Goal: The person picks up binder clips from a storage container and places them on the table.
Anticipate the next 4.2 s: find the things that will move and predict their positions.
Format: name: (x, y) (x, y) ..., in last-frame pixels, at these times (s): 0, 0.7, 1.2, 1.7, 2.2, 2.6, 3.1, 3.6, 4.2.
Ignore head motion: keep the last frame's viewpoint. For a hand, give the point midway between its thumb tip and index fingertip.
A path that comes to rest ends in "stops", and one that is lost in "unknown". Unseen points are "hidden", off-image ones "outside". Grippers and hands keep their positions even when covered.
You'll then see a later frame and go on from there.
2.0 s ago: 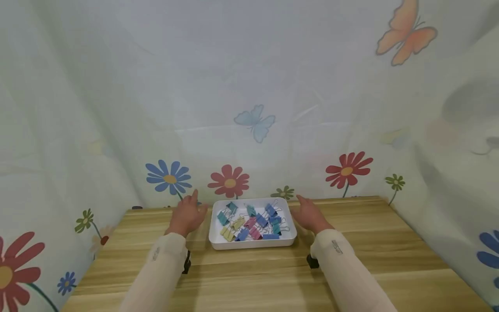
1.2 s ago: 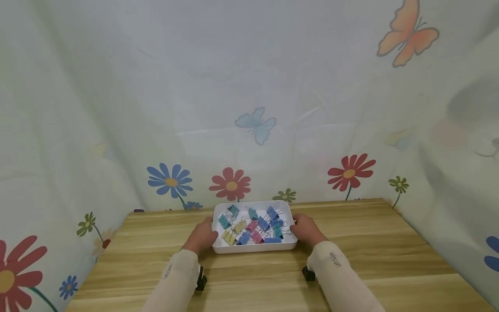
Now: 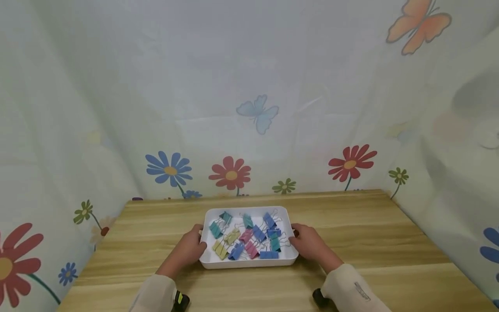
white plastic tray: (249, 237) (249, 250) stops
teal binder clip: (274, 244) (274, 244) (274, 244) (274, 244) (274, 244) (274, 244) (274, 244) (274, 255) (274, 257)
left hand: (210, 231) (208, 245) stops
right hand: (293, 230) (296, 243) (295, 243) (296, 238) (295, 235) (287, 241) (283, 248) (284, 252) (283, 254)

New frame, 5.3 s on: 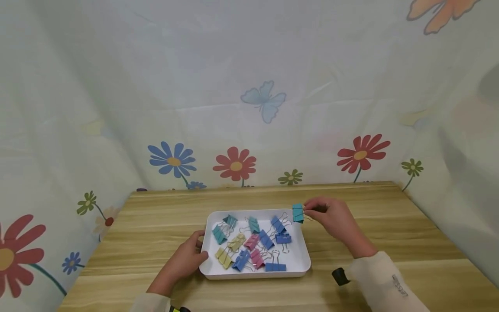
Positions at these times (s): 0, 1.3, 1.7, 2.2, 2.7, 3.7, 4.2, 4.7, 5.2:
right hand: (307, 209) (308, 214) (308, 214) (310, 212) (312, 211) (290, 226) (286, 232) (282, 237) (285, 237)

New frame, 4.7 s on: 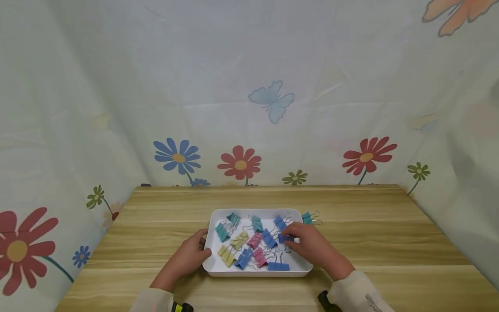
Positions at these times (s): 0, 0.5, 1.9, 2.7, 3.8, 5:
blue binder clip: (286, 238) (285, 243) (316, 234) stops
right hand: (285, 237) (287, 238) (320, 229) (315, 233) (312, 229) (289, 225)

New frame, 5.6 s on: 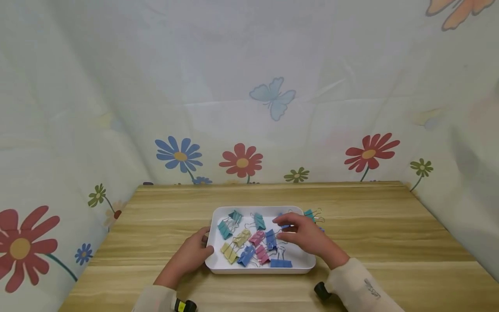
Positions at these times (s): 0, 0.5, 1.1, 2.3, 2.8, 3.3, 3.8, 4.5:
blue binder clip: (271, 240) (271, 240) (270, 241) (281, 227) (297, 219) (314, 216) (328, 220) (331, 228)
right hand: (278, 227) (276, 232) (276, 235) (288, 223) (306, 215) (322, 212) (335, 214) (336, 222)

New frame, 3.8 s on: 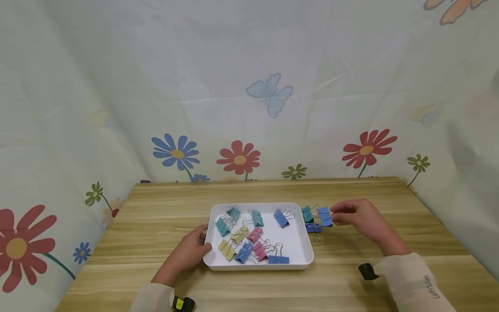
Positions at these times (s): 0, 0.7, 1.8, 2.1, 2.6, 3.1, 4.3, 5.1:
right hand: (332, 211) (333, 219) (331, 220) (332, 218) (337, 207) (326, 200) (295, 204) (287, 209)

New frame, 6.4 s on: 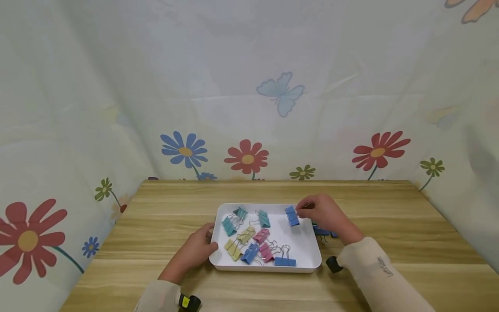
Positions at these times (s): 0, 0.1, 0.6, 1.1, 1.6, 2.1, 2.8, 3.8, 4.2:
blue binder clip: (292, 216) (295, 212) (314, 199) (332, 197) (339, 207) (338, 215) stops
right hand: (300, 210) (303, 207) (323, 193) (340, 190) (345, 200) (344, 206) (343, 207) (342, 197) (337, 202)

